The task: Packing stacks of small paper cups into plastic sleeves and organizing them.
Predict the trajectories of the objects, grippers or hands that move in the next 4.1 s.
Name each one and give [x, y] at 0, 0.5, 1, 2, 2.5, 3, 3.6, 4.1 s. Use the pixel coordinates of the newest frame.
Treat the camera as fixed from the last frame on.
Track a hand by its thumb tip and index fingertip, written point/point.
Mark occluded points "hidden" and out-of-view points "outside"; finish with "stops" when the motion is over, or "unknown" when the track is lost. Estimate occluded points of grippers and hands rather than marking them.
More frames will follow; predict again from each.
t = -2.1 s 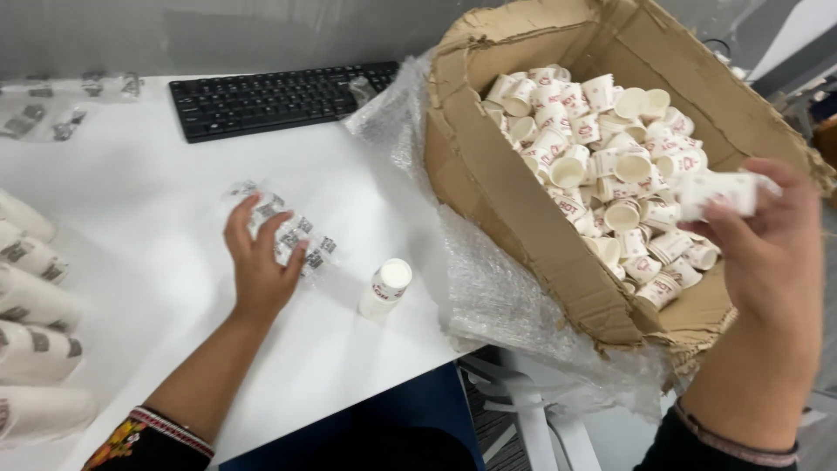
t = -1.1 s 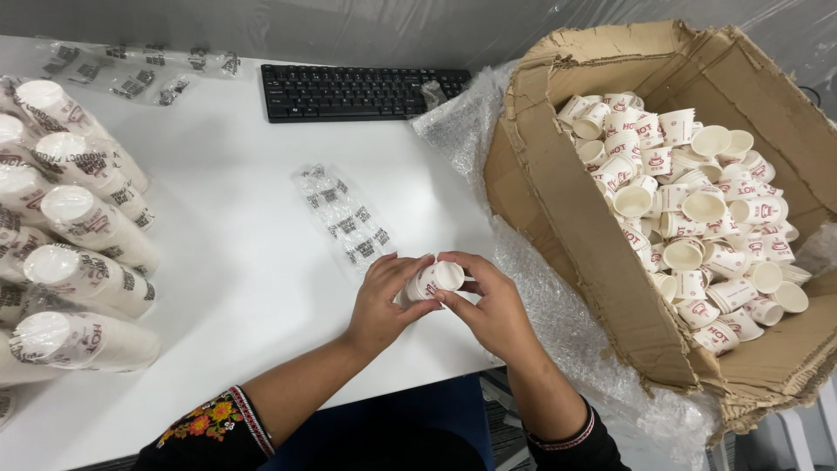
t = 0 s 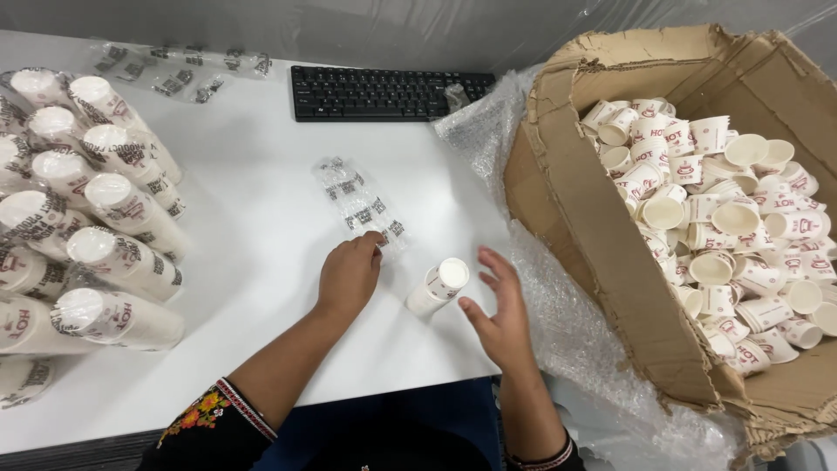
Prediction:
clear printed plastic sleeve: [360, 204] [347, 201] [394, 232] [449, 168] [471, 305] [505, 367] [416, 382] [420, 314]
left hand: [378, 260]/[379, 244] [362, 237]/[362, 232] [403, 270]/[415, 251] [430, 247]/[406, 227] [432, 296]/[438, 259] [438, 287]/[431, 256] [440, 289]/[430, 256] [410, 250]/[408, 239]
right hand: [462, 294]/[485, 252] [425, 304]/[447, 264] [423, 312]/[449, 262] [468, 252]/[475, 254] [491, 303]/[502, 306] [487, 276]/[477, 269] [517, 285]/[496, 273] [458, 263]/[464, 262]

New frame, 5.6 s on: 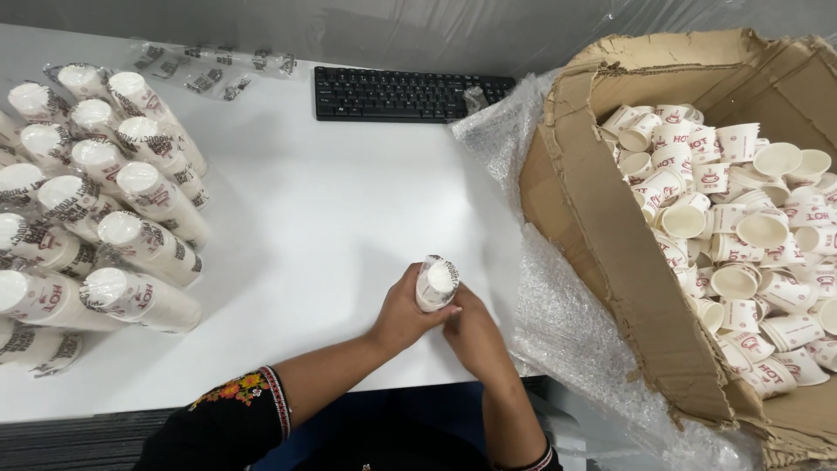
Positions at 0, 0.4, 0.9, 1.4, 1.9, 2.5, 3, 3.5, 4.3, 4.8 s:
tall stack of paper cups: [435, 285] [400, 259] [464, 282] [462, 300] [446, 316] [426, 352] [397, 352] [409, 360] outside outside
clear printed plastic sleeve: [435, 285] [400, 258] [457, 277] [460, 294] [446, 313] [427, 350] [400, 349] [413, 356] outside outside
left hand: [457, 309]/[441, 269] [420, 265]/[407, 246] [398, 255]/[413, 278] [403, 292]/[405, 277] [443, 326]/[434, 321] [423, 282]/[428, 272] [387, 248]/[395, 247] [413, 362]/[395, 333] outside outside
right hand: [444, 328]/[438, 296] [463, 298]/[469, 266] [485, 274]/[493, 274] [504, 298]/[523, 300] [468, 288]/[483, 280] [470, 290]/[457, 289] [411, 275]/[409, 264] [394, 264]/[380, 274] [474, 256]/[462, 265] [508, 302]/[495, 297]

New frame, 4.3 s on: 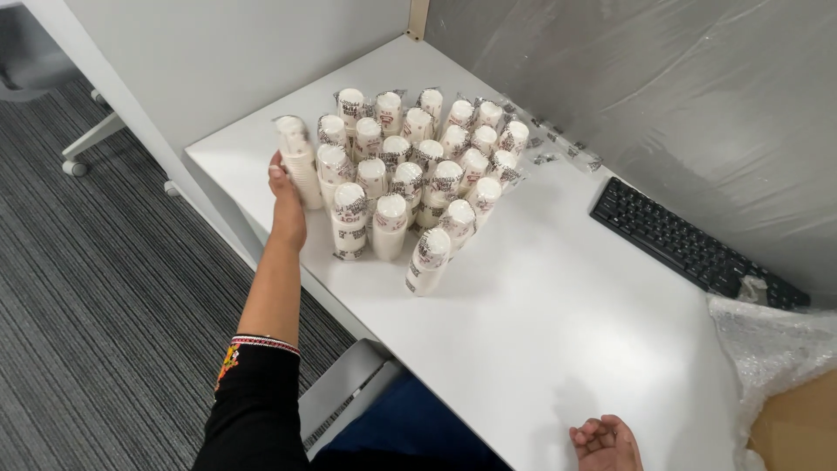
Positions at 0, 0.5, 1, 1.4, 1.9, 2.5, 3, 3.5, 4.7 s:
short stack of paper cups: hidden hidden hidden outside outside [604, 441] [605, 441] [639, 464] [639, 464]
white paper cups with red print: hidden hidden hidden hidden hidden hidden outside outside [603, 400]
left hand: [265, 170]/[274, 151] [309, 173]/[311, 159] [512, 394]/[517, 376] outside outside [603, 470]/[629, 413] outside/[628, 424] outside [592, 398]/[601, 357]
right hand: [625, 423]/[604, 419] outside outside outside outside outside outside outside [593, 442]/[629, 420]

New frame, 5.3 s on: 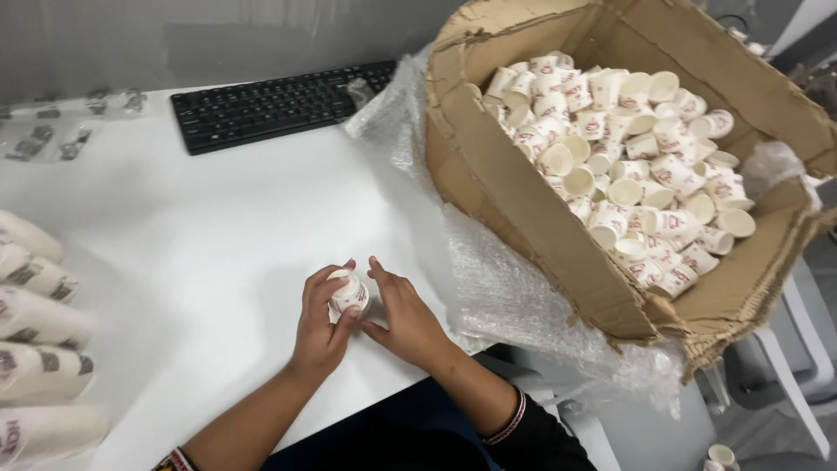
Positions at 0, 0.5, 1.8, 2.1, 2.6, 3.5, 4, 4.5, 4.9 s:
short stack of paper cups: [348, 300] [378, 298] [385, 309] [389, 305] [390, 301] [378, 314] [398, 308] stops
white paper cup with red print: hidden hidden hidden hidden [668, 229] [381, 302] hidden hidden hidden
white paper cups with red print: hidden hidden hidden hidden hidden hidden [670, 175] [670, 174] [449, 292]
left hand: [356, 304]/[345, 277] [382, 321]/[381, 285] [381, 328]/[366, 265] [388, 326]/[366, 264] [392, 325]/[370, 266] [391, 334]/[375, 271] [393, 331]/[379, 268] [397, 333]/[378, 269] [392, 332]/[370, 271]
right hand: [362, 325]/[377, 258] [623, 261]/[649, 220] [384, 327]/[383, 273] [550, 298]/[574, 239] [658, 216]/[666, 229] [391, 325]/[378, 298] [637, 187]/[660, 161] [642, 201]/[656, 158] [430, 309]/[465, 282]

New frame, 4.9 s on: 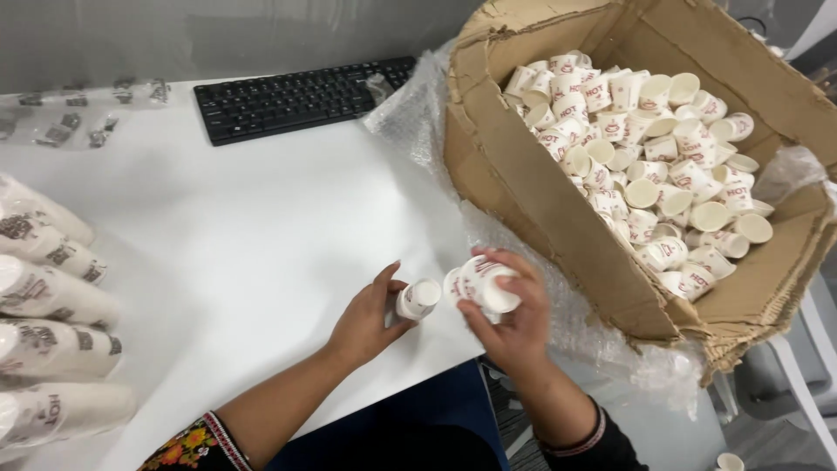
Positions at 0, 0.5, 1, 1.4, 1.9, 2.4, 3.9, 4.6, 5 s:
short stack of paper cups: [416, 301] [411, 306] [417, 302] [413, 298] [417, 296] [405, 304] [420, 298] [426, 291] [429, 287]
white paper cups with red print: [481, 285] [416, 301] hidden hidden hidden hidden hidden hidden hidden
white paper cups with red print: hidden hidden hidden [648, 264] [708, 240] [416, 296] hidden hidden hidden
white paper cups with red print: hidden hidden hidden hidden hidden hidden [480, 277] [379, 295] [433, 277]
left hand: [414, 324]/[395, 263] [413, 329]/[397, 263] [416, 329]/[396, 265] [413, 326]/[393, 260] [415, 323]/[399, 266] [410, 321]/[408, 283] [420, 339]/[390, 266] [387, 322]/[347, 277] [436, 304]/[441, 258]
right hand: [461, 302]/[500, 276] [404, 326]/[421, 288] [692, 213]/[723, 181] [653, 291]/[640, 261] [668, 253]/[728, 223] [423, 312]/[413, 275] [496, 300]/[538, 252] [456, 312]/[474, 253] [413, 320]/[430, 270]

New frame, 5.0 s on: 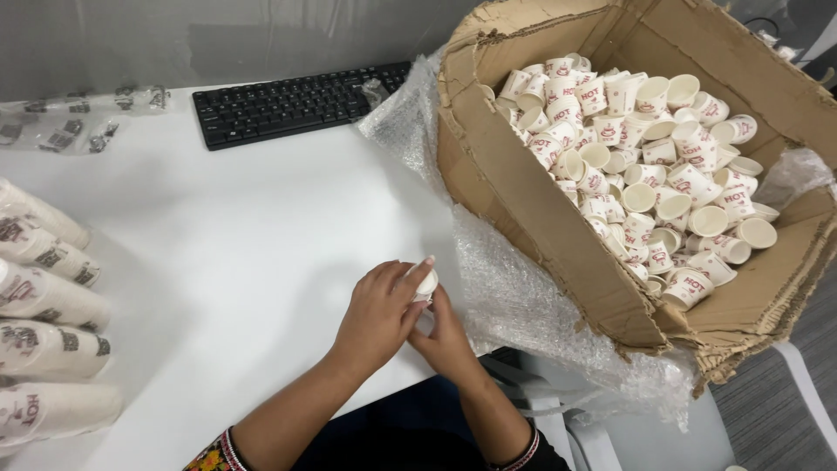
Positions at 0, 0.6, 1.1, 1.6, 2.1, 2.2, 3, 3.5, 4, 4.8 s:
short stack of paper cups: [418, 290] [398, 292] [391, 285] [384, 289] [381, 303] [391, 296] [403, 301] [409, 305] [419, 295] [396, 295]
white paper cups with red print: hidden hidden [646, 279] [555, 291] [409, 299] [424, 289] hidden hidden hidden hidden
white paper cups with red print: hidden hidden hidden hidden hidden hidden [656, 245] [699, 202] [545, 284] [468, 269]
left hand: [424, 307]/[428, 261] [418, 317]/[386, 256] [410, 314]/[382, 255] [399, 315]/[392, 275] [405, 323]/[408, 296] [407, 321]/[404, 291] [420, 328]/[410, 295] [424, 333]/[409, 276] [425, 322]/[405, 271] [429, 309]/[424, 250]
right hand: [404, 324]/[421, 273] [704, 229]/[718, 214] [651, 297]/[649, 275] [554, 309]/[558, 268] [420, 288]/[403, 288] [430, 284]/[415, 274] [679, 254]/[667, 246] [700, 221]/[713, 205] [542, 303]/[583, 263] [489, 291]/[495, 245]

